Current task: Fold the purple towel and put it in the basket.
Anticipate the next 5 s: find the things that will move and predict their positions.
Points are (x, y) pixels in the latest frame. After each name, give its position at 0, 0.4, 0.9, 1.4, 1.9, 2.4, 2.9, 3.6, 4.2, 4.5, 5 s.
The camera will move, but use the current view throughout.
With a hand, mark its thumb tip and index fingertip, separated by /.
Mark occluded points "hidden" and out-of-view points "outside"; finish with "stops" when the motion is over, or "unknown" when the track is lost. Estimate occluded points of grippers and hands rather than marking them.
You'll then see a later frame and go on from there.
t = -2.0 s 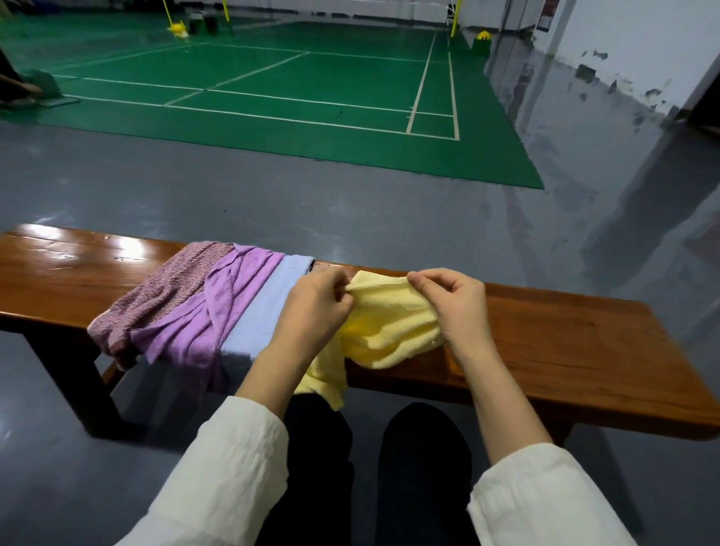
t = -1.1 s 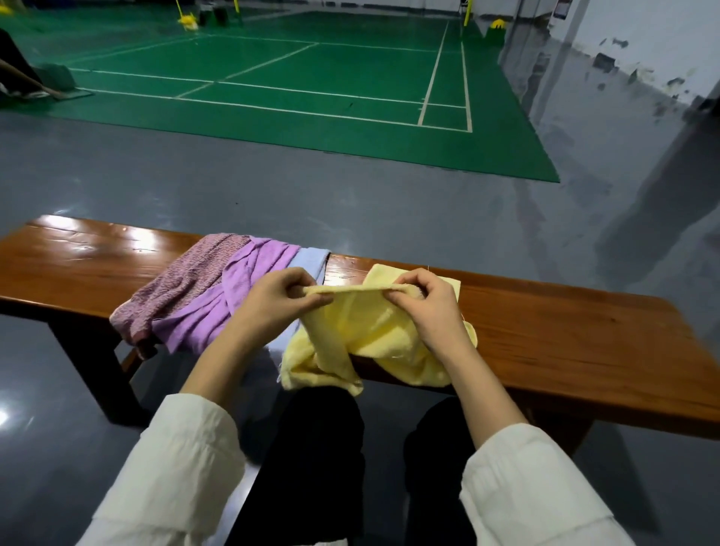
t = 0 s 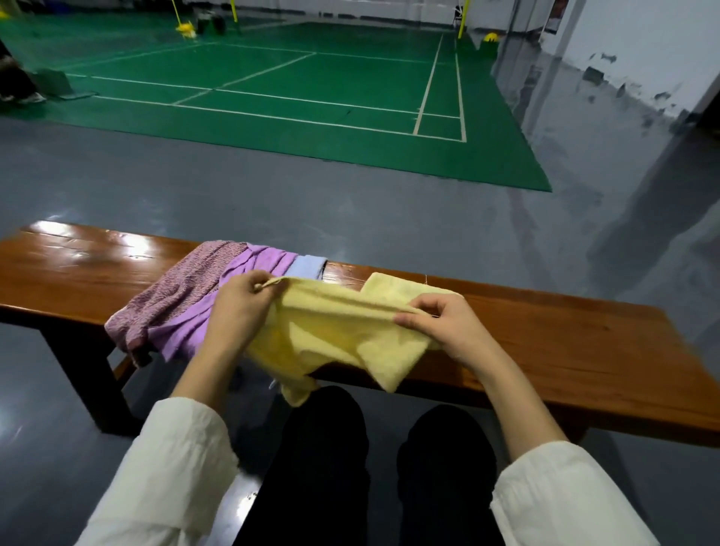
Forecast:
yellow towel: (343, 326) (371, 340) (372, 364) (353, 349) (376, 352) (385, 364) (391, 374) (408, 365) (393, 377) (386, 359) (376, 344)
left hand: (284, 280)/(282, 285) (377, 310)/(367, 325) (396, 333)/(402, 307) (312, 305)/(305, 302) (377, 336)/(388, 308) (393, 345)/(398, 313) (417, 333)/(418, 330) (431, 319)/(427, 323) (440, 332)/(389, 345) (348, 340)/(294, 337) (278, 296)/(286, 293)
right hand: (390, 317)/(402, 326) (379, 322)/(386, 322) (386, 320)/(386, 322) (422, 332)/(426, 337) (401, 321)/(384, 316) (424, 322)/(399, 326) (427, 324)/(407, 324) (443, 320)/(422, 319) (438, 336)/(429, 335) (502, 305)/(489, 306) (500, 305)/(490, 306)

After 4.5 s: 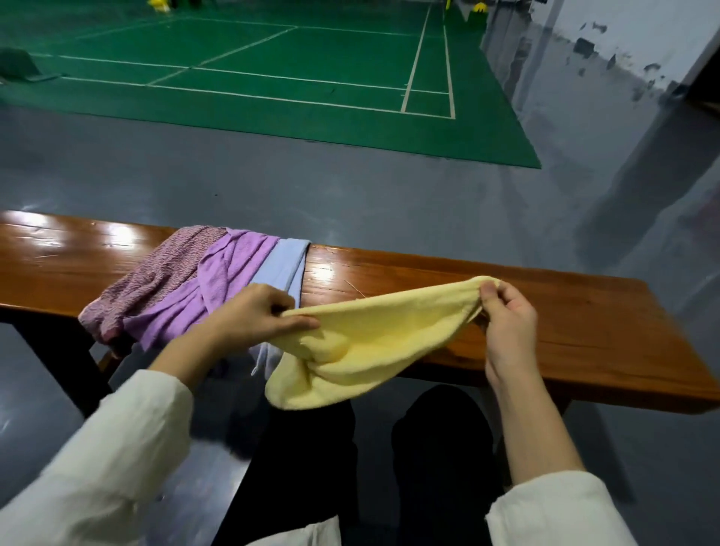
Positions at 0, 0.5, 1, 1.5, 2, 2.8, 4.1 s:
yellow towel: (366, 341) (357, 326) (374, 278) (393, 195) (417, 150) (392, 323) (399, 308)
left hand: (325, 323)/(270, 322) (254, 281)/(264, 278) (242, 192)/(244, 196) (228, 59)/(221, 81) (252, 11)/(268, 14) (307, 292)/(309, 293) (330, 254)/(335, 250)
right hand: (483, 282)/(470, 283) (481, 283)/(471, 283) (524, 195)/(510, 201) (654, 84)/(625, 108) (652, 34)/(620, 54) (500, 305)/(501, 295) (339, 266)/(339, 264)

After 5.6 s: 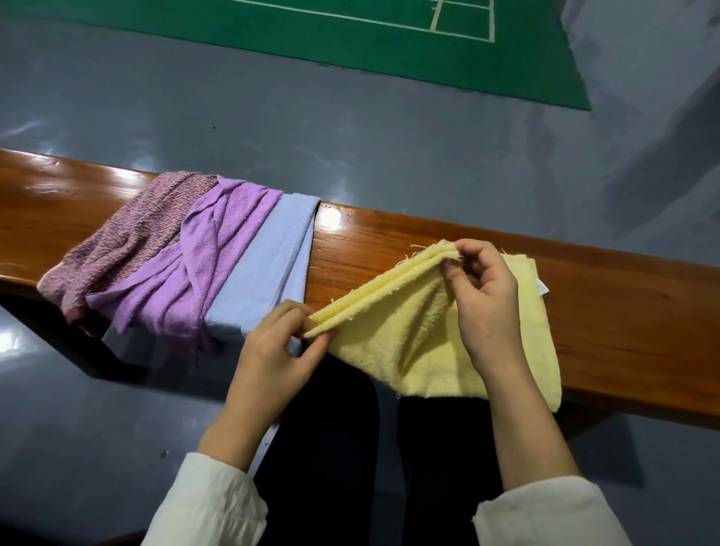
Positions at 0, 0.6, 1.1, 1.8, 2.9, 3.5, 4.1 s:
yellow towel: (433, 326) (430, 299) (526, 276) (471, 202) (399, 305) (391, 306) (396, 311)
left hand: (333, 327)/(311, 336) (340, 248)/(340, 251) (396, 98)/(405, 138) (345, 143)/(361, 160) (355, 248)/(343, 261) (354, 288)/(324, 288) (356, 274)/(347, 282)
right hand: (443, 256)/(444, 245) (506, 222)/(512, 210) outside (633, 161)/(631, 160) (460, 253)/(458, 256) (426, 296)/(467, 297) (443, 280)/(438, 274)

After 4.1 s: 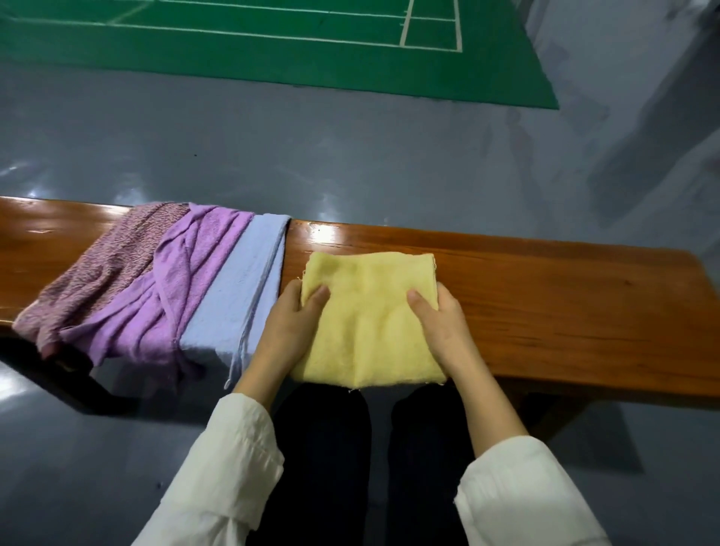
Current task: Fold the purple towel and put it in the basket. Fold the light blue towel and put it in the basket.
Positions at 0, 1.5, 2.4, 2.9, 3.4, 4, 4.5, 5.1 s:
yellow towel: (368, 320) hidden outside outside hidden hidden hidden hidden

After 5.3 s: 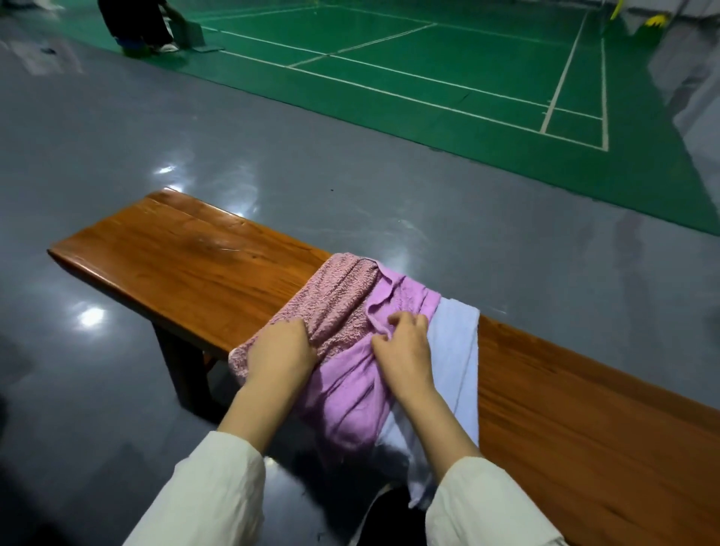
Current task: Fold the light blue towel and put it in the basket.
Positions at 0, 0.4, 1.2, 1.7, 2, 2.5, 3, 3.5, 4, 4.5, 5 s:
purple towel: (362, 362) (389, 360) (430, 387) (586, 408) outside outside outside outside outside outside outside
left hand: (308, 335)/(299, 329) (425, 311)/(405, 335) (419, 350)/(420, 359) (521, 269)/(513, 231) outside outside outside outside outside outside outside
right hand: (380, 331)/(387, 318) (403, 318)/(394, 315) (442, 333)/(421, 339) (628, 320)/(600, 305) outside outside outside outside outside outside outside

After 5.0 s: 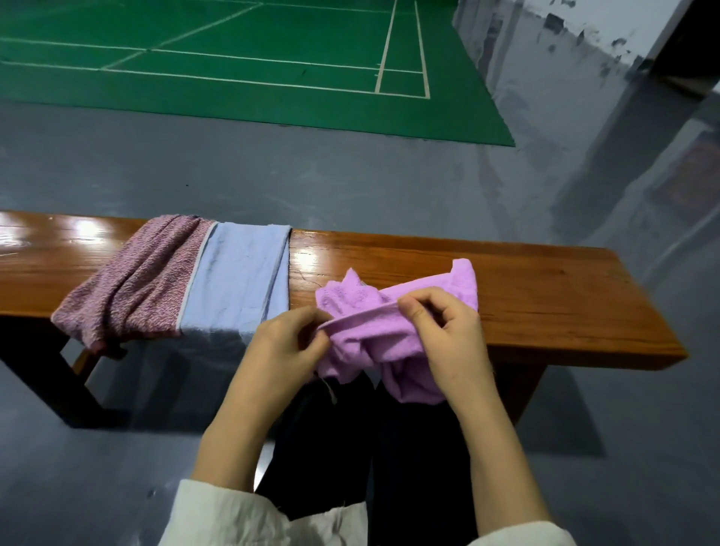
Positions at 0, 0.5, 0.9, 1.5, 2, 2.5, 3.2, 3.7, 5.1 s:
purple towel: (388, 332) (367, 326) (385, 342) (364, 337) (364, 339) (356, 345) (344, 350) (364, 340) (359, 351)
left hand: (322, 333)/(336, 329) (264, 263)/(275, 269) (376, 333)/(372, 282) (309, 317)/(311, 297) (304, 313)/(304, 319) (338, 319)/(345, 325) (282, 315)/(289, 320) (357, 299)/(368, 284) (312, 359)/(275, 366)
right hand: (399, 298)/(398, 307) (396, 300)/(405, 312) (372, 309)/(374, 313) (380, 305)/(380, 314) (390, 327)/(394, 326) (377, 331)/(384, 330) (398, 334)/(404, 334) (366, 293)/(360, 290) (453, 292)/(438, 298)

